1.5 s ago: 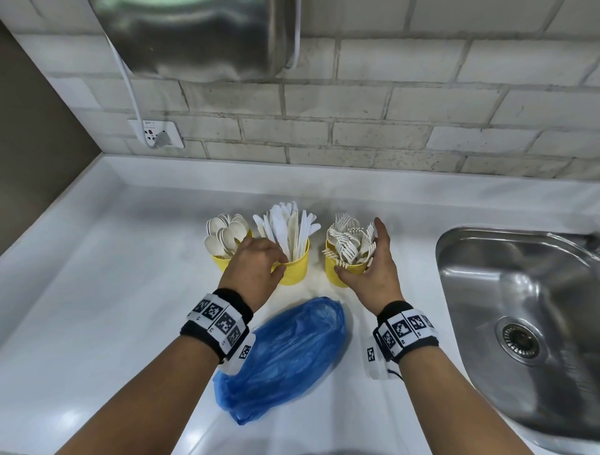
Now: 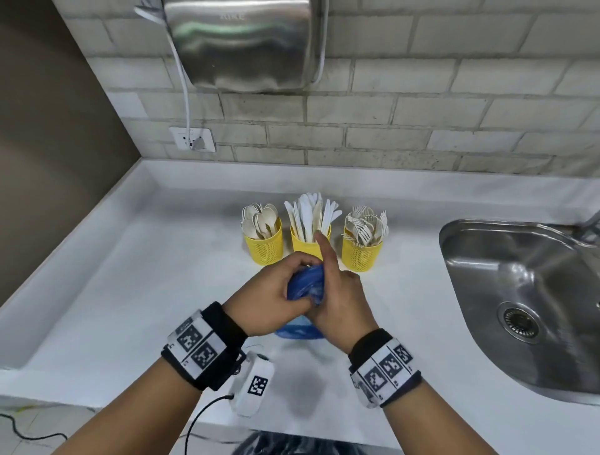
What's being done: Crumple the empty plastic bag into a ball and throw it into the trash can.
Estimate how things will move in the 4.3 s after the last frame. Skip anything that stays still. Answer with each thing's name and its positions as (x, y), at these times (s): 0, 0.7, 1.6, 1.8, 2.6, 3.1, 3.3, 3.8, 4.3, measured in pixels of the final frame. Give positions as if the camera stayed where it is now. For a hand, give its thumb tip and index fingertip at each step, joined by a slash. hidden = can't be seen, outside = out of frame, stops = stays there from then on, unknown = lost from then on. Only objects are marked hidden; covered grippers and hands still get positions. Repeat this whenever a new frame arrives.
blue plastic bag: (304, 298) (256, 306) (207, 293) (218, 300) (198, 292) (208, 326) (196, 310) (200, 279) (221, 298)
left hand: (308, 298)/(322, 268) (230, 295)/(250, 284) (186, 273)/(190, 278) (204, 316)/(203, 327) (180, 285)/(175, 312) (197, 335)/(197, 343) (185, 292)/(193, 283) (180, 275)/(180, 283) (207, 337)/(211, 327)
right hand: (301, 301)/(314, 237) (250, 314)/(246, 271) (225, 323)/(218, 318) (234, 300)/(215, 282) (201, 313)/(213, 319) (201, 278)/(216, 324) (202, 312)/(202, 333) (190, 317)/(173, 334) (233, 253)/(235, 270)

